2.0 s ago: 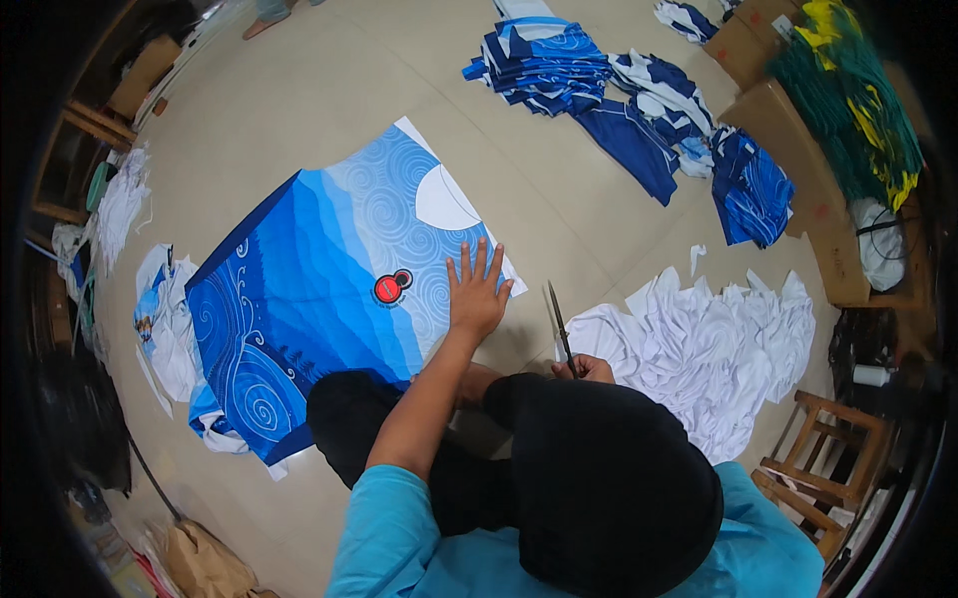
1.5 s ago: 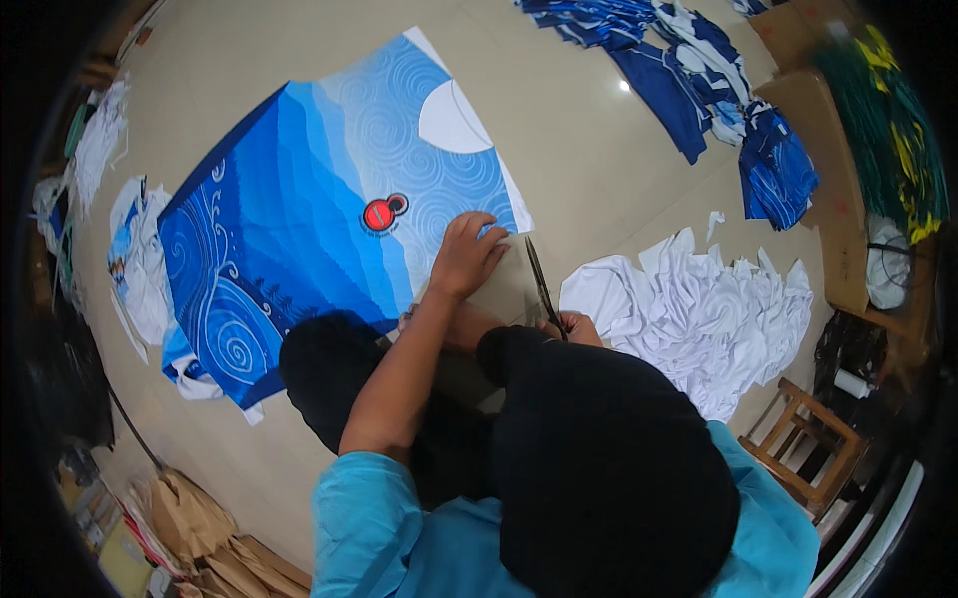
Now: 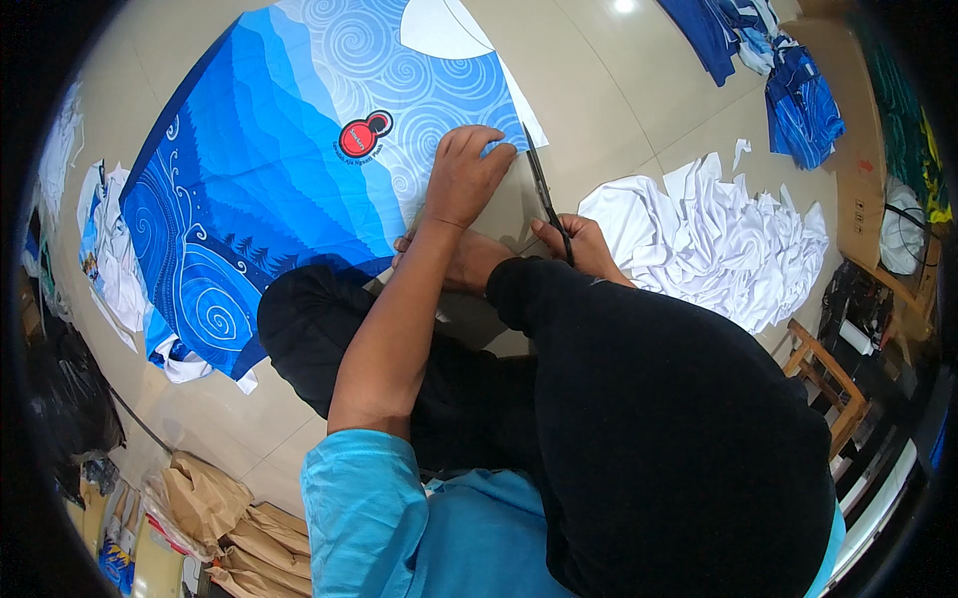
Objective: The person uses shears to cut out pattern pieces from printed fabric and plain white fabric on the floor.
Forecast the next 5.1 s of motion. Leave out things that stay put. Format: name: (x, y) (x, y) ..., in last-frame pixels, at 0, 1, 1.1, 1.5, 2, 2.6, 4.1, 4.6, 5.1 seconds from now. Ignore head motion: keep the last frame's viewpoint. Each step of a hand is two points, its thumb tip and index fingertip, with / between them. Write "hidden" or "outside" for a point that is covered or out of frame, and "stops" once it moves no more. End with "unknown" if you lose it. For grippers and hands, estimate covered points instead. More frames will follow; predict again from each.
black metal shears: (542, 190) (543, 192) (541, 187) (539, 179) (540, 180) (537, 166) (534, 158) (535, 153) (532, 148)
right hand: (533, 222)/(549, 247) (534, 230)/(550, 255) (534, 227)/(550, 252) (529, 213)/(545, 238) (530, 217)/(550, 242) (526, 203)/(547, 225) (525, 194)/(541, 212) (523, 188)/(540, 207) (520, 179)/(539, 200)

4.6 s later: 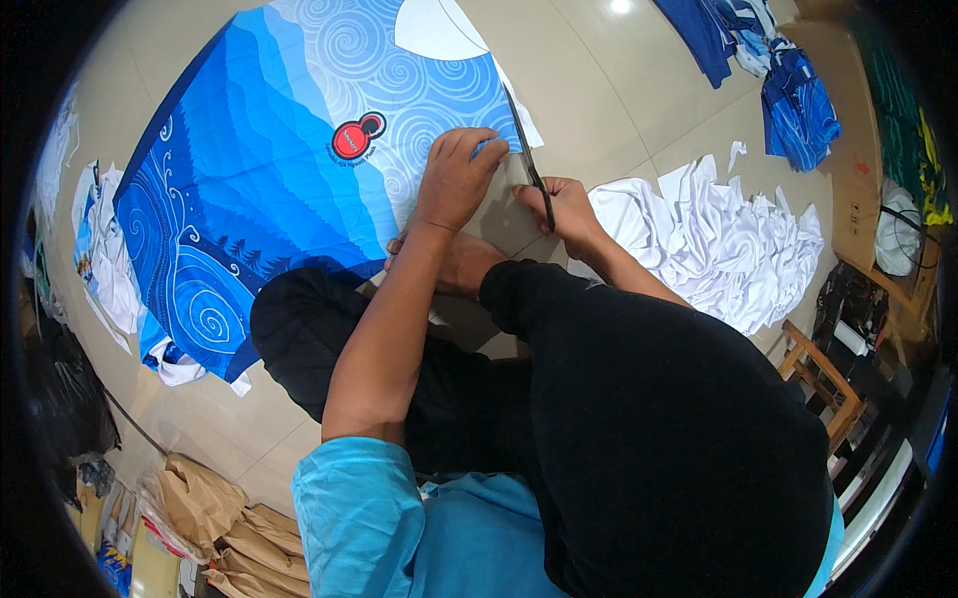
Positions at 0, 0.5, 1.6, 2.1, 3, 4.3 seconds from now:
black metal shears: (528, 155) (526, 150) (525, 151) (523, 139) (521, 132) (518, 124)
right hand: (517, 190)/(533, 210) (513, 181)/(532, 202) (516, 184)/(535, 204) (512, 172)/(531, 187) (509, 160)/(527, 176) (506, 156)/(526, 170)

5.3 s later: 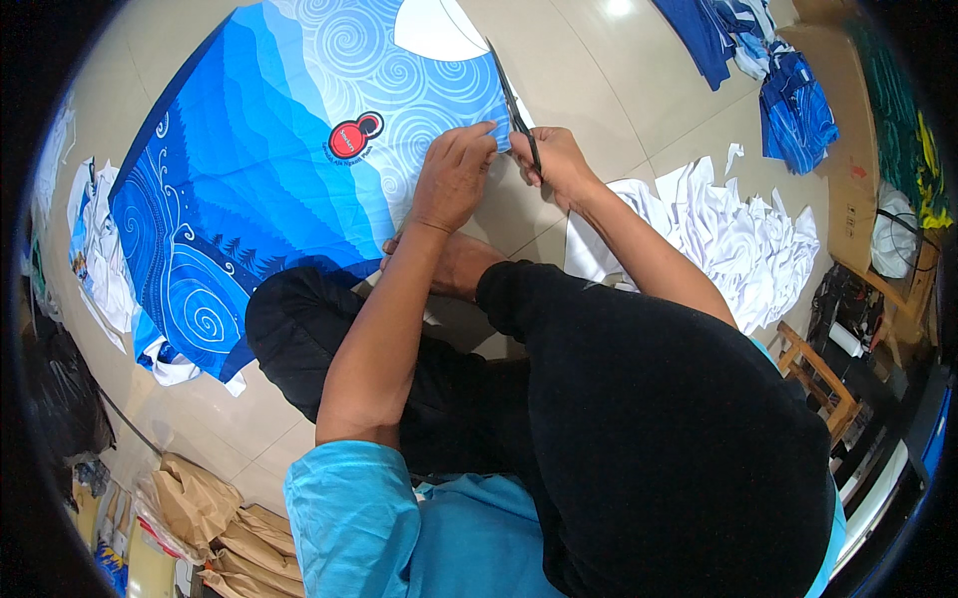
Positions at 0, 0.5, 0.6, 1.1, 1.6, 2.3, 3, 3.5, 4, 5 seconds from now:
black metal shears: (515, 112) (513, 110) (513, 110) (561, 126) (672, 198) (577, 128) (566, 121) (559, 118) stops
narrow white fabric strip: (525, 114) (525, 114) (525, 114) (529, 133) (652, 112) (628, 114) stops
left hand: (492, 156)/(492, 142) (491, 156)/(491, 142) (491, 156)/(491, 142) (499, 165)/(498, 155) (501, 162)/(486, 144) (473, 154)/(444, 130) (492, 172)/(483, 170) stops
right hand: (505, 141)/(523, 155) (503, 139)/(518, 153) (503, 142)/(519, 154) (557, 157)/(582, 175) (654, 219)/(658, 241) (598, 155)/(636, 145) (600, 145)/(629, 128) (596, 139)/(621, 124) stops

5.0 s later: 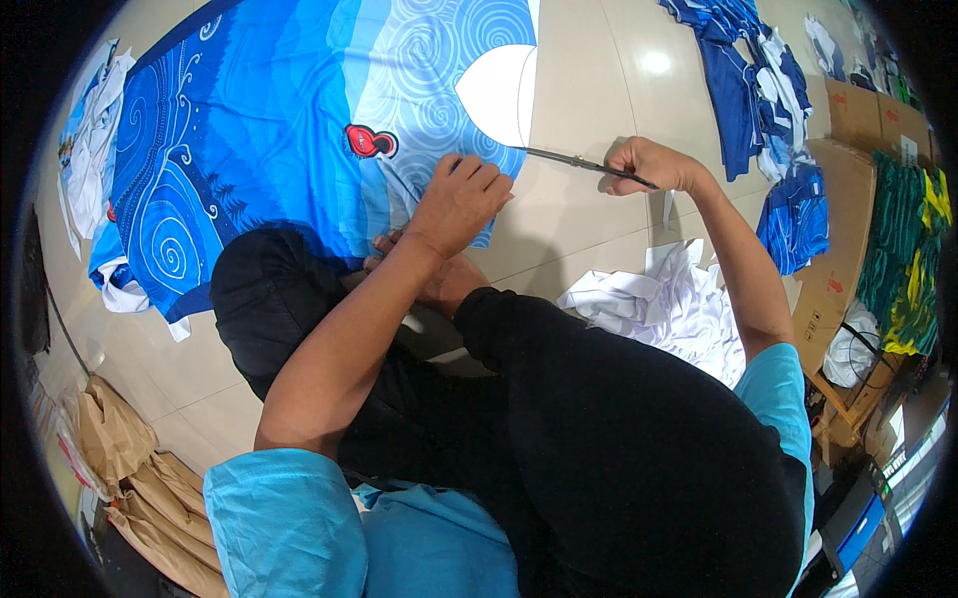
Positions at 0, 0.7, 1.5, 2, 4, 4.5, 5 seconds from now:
black metal shears: (579, 161) (571, 162) (569, 164) (568, 168) (552, 178) (543, 175) (539, 176)
right hand: (612, 192)/(637, 185) (597, 192)/(627, 183) (594, 194)/(628, 187) (593, 199)/(626, 196) (567, 213)/(603, 217) (556, 212)/(587, 217) (553, 214)/(583, 221)

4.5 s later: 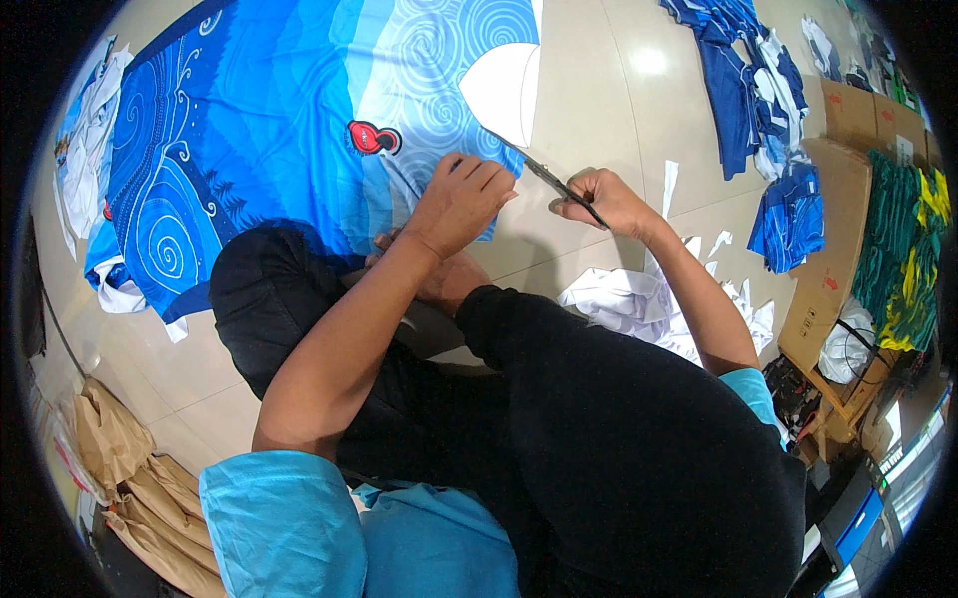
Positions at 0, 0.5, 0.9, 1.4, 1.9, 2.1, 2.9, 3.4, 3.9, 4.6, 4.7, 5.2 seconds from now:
black metal shears: (543, 173) (540, 174) (537, 175) (534, 174) (532, 173) (529, 173) (529, 173) (529, 175) (525, 177) (519, 168) stops
right hand: (556, 210)/(587, 215) (553, 212)/(583, 219) (551, 213)/(582, 221) (547, 215)/(573, 224) (539, 210)/(569, 221) (537, 211)/(566, 222) (536, 211)/(564, 221) (536, 212)/(563, 222) (529, 213)/(555, 223) (524, 206)/(552, 216) (524, 207)/(550, 217) (520, 211)/(546, 225)

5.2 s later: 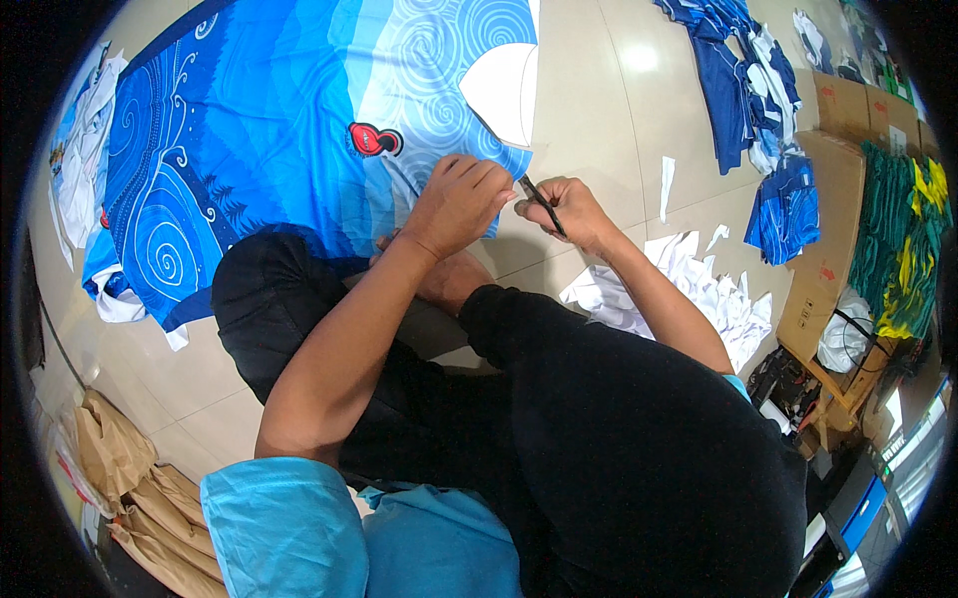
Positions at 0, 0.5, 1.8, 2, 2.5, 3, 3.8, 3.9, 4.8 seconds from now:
black metal shears: (515, 166) (511, 163) (506, 161) (505, 156) (502, 154) (502, 154) (501, 146) stops
right hand: (520, 210)/(546, 223) (514, 203)/(539, 218) (505, 201)/(531, 218) (499, 194)/(528, 213) (495, 191)/(527, 212) (497, 194)/(526, 214) (489, 184)/(520, 202) stops

